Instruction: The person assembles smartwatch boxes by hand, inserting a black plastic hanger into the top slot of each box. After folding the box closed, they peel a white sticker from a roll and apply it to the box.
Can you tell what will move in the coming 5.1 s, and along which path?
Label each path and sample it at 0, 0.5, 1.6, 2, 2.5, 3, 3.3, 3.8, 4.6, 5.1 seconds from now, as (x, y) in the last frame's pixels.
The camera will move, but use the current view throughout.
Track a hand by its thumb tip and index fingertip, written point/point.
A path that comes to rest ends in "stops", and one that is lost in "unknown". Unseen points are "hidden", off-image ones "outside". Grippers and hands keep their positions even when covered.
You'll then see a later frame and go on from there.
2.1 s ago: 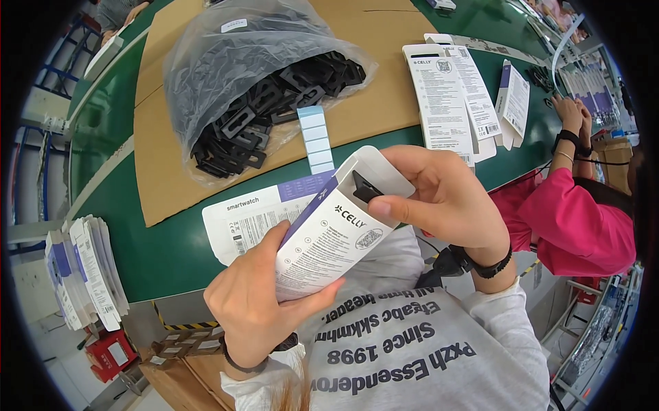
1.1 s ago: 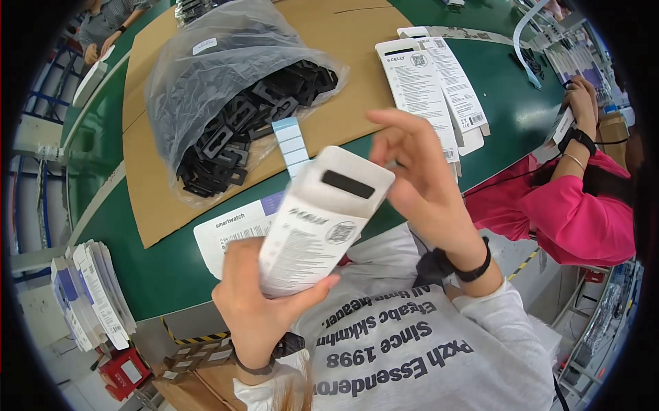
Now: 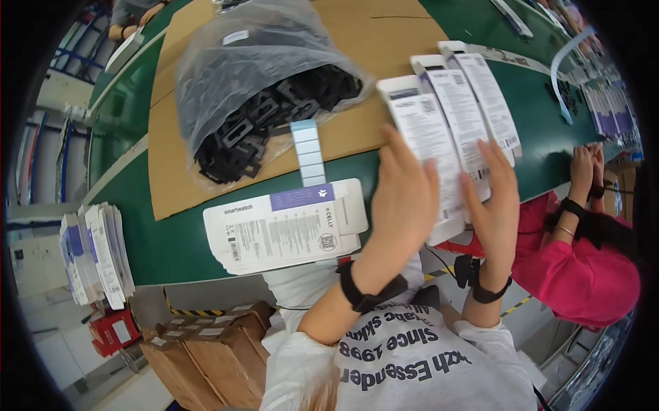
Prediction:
white and purple smartwatch box: (286, 226) (281, 230) (310, 256) (312, 263) (305, 251) (314, 251) (321, 253) (342, 238) (365, 184) (430, 163)
black plastic hanger: hidden hidden (335, 212) (346, 234) (332, 215) (342, 222) (348, 220) (367, 198) (364, 103) (414, 98)
left hand: (434, 169)/(388, 128) (301, 259)/(279, 191) (323, 292)/(275, 243) (324, 302)/(271, 252) (314, 287)/(261, 245) (321, 284)/(273, 239) (325, 285)/(279, 243) (337, 271)/(301, 229) (372, 213)/(356, 201) (417, 208)/(397, 175)
right hand: (472, 180)/(485, 144) (284, 172)/(266, 153) (363, 219)/(372, 212) (374, 238)/(379, 229) (357, 228)/(356, 200) (355, 241)/(348, 195) (349, 233)/(341, 201) (364, 204)/(355, 179) (437, 193)/(448, 170) (470, 156)/(483, 120)

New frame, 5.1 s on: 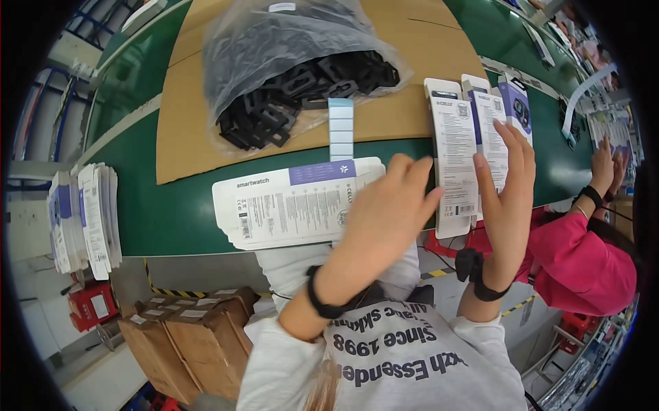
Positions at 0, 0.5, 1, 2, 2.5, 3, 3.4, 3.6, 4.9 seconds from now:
white and purple smartwatch box: (293, 206) (296, 207) (311, 195) (334, 213) (336, 212) (344, 211) (352, 208) (351, 210) (376, 245)
black plastic hanger: hidden (273, 110) (428, 129) (360, 252) (363, 237) (383, 227) (395, 225) (395, 205) (428, 214)
left hand: (435, 198)/(418, 165) (315, 243)/(298, 169) (312, 243)/(279, 163) (331, 247)/(308, 184) (341, 245)/(306, 187) (348, 237)/(327, 184) (361, 239)/(322, 179) (356, 229)/(325, 177) (365, 281)/(337, 235)
right hand: (487, 155)/(503, 124) (279, 113)/(267, 96) (424, 150)/(426, 115) (361, 272)/(372, 254) (369, 254)/(379, 237) (382, 241)/(393, 230) (393, 241)/(403, 234) (396, 224)/(408, 216) (435, 223)/(441, 217)

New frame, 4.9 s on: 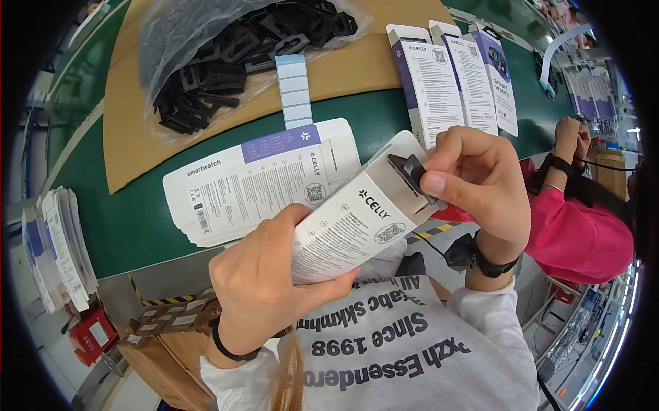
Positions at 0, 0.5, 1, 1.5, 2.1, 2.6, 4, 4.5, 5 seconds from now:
white and purple smartwatch box: (350, 221) (341, 215) (347, 221) (353, 218) (355, 231) (424, 103) (464, 72) stops
white and purple smartwatch box: (263, 185) (263, 185) (263, 185) (263, 185) (263, 185) (263, 185) (249, 181) (290, 207) (306, 210)
black plastic hanger: (411, 173) (390, 168) (384, 185) (381, 175) (386, 209) (434, 47) hidden hidden hidden
black plastic hanger: hidden hidden hidden hidden hidden hidden (285, 45) (355, 153) (363, 161)
left hand: (347, 263)/(302, 214) (335, 257)/(295, 209) (336, 259)/(297, 212) (338, 259)/(300, 208) (354, 267)/(300, 219) (417, 159)/(396, 145) (289, 217)/(240, 136) (293, 252)/(235, 200) (301, 254)/(246, 200)
right hand: (421, 183)/(427, 175) (396, 188)/(407, 173) (390, 212)/(376, 163) (384, 193)/(369, 165) (439, 248)/(433, 136) (427, 184)/(467, 140) (305, 61)/(298, 32) (371, 186)/(368, 151) (377, 187)/(368, 161)

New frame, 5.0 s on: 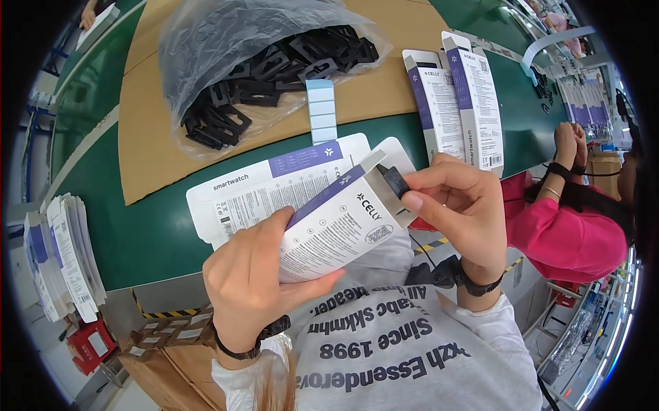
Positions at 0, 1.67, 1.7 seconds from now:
white and purple smartwatch box: (338, 224) (377, 224) (382, 217)
left hand: (331, 265)/(284, 215) (358, 249)/(330, 226) (364, 249)/(340, 227)
right hand: (405, 203)/(397, 181) (383, 257)/(380, 213) (395, 239)/(390, 213)

